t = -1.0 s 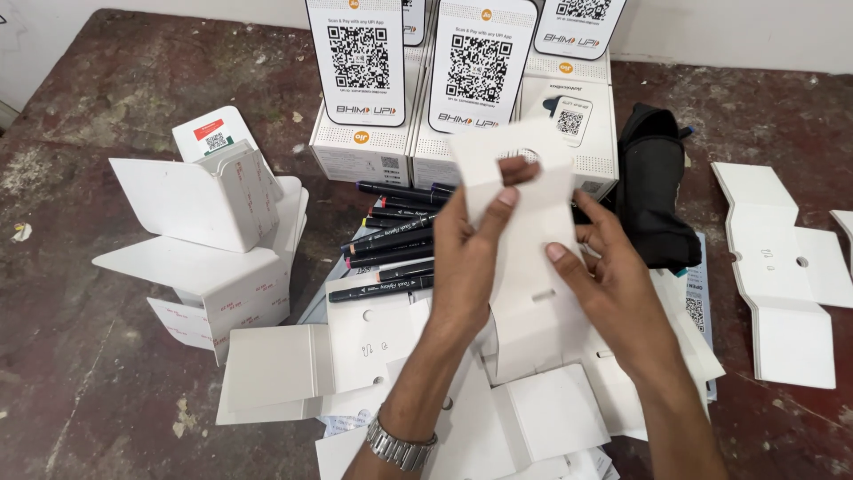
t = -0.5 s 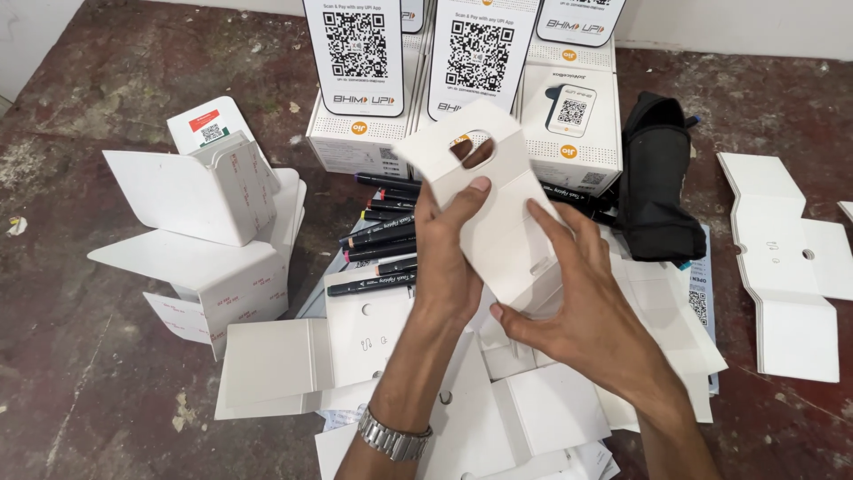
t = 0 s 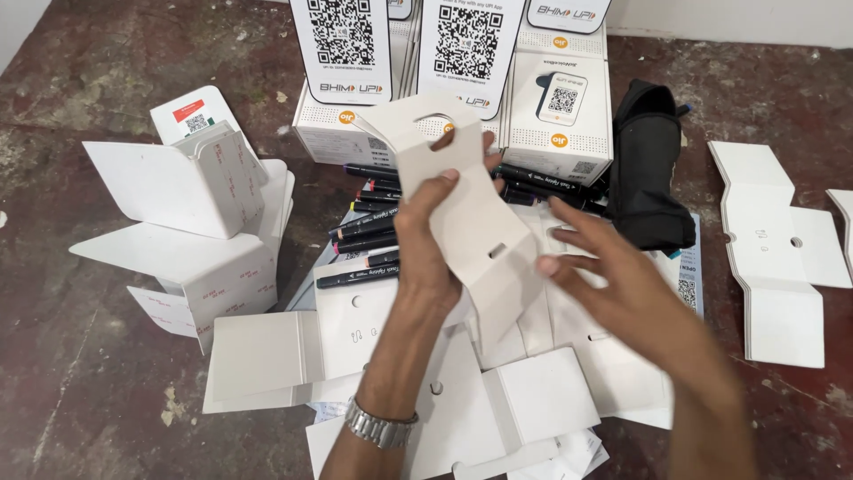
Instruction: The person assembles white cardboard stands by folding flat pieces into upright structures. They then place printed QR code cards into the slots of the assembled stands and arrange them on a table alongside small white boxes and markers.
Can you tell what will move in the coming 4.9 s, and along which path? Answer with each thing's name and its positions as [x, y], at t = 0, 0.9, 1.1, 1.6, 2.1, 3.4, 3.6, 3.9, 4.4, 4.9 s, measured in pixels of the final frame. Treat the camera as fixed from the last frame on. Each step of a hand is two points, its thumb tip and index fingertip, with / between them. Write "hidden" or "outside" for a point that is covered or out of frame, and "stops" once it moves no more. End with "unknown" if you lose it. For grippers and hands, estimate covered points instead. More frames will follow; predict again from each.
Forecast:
stack of white slotted cardboard pieces: [467, 220] [477, 232] [480, 234] [531, 255] [541, 263] [500, 225] [489, 222] [494, 223] [488, 226] [473, 221]
white slotted cardboard piece: [606, 333] [595, 310] [633, 284] [611, 265] [561, 257] hidden hidden hidden hidden hidden
left hand: [452, 176]/[456, 131] [473, 186]/[483, 153] [478, 187]/[498, 162] [550, 191]/[567, 195] [550, 208]/[567, 207] [450, 165]/[491, 131] [431, 168]/[484, 121] [420, 168]/[472, 114] [412, 165]/[466, 112] [397, 162]/[455, 121]
right hand: [537, 261]/[556, 203] [584, 255]/[617, 226] [656, 230]/[673, 212] [662, 201]/[649, 181] [580, 217]/[595, 170] [517, 341]/[523, 208] [497, 339]/[519, 203] [512, 336]/[514, 205] [506, 337]/[521, 196] [512, 338]/[532, 199]

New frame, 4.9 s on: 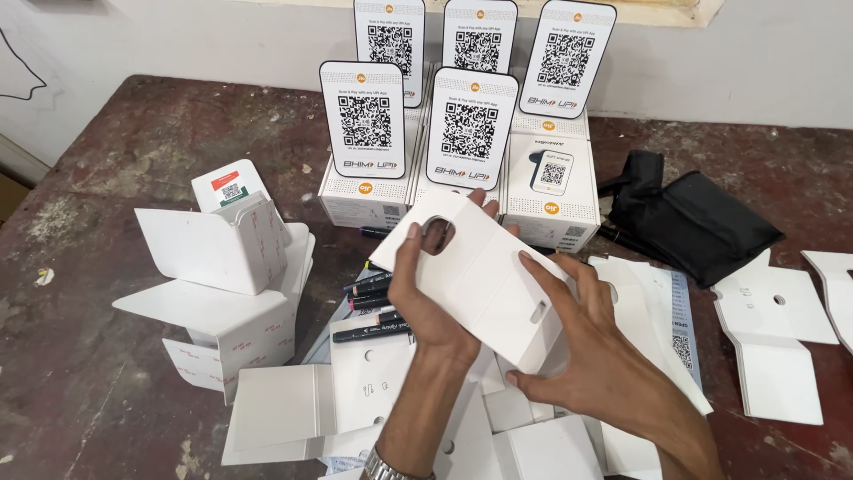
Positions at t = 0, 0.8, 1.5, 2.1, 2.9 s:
stack of white slotted cardboard pieces: [477, 280] [493, 275] outside [847, 307] outside
black fabric pouch: [690, 220] [690, 220] [690, 220] [630, 172] [629, 171]
left hand: [412, 230]/[460, 196] [466, 236]/[510, 208] [760, 365]/[764, 313] [620, 274]/[634, 237] outside/[852, 352]
right hand: [515, 389]/[528, 261] [513, 386]/[535, 263] outside [804, 360]/outside outside

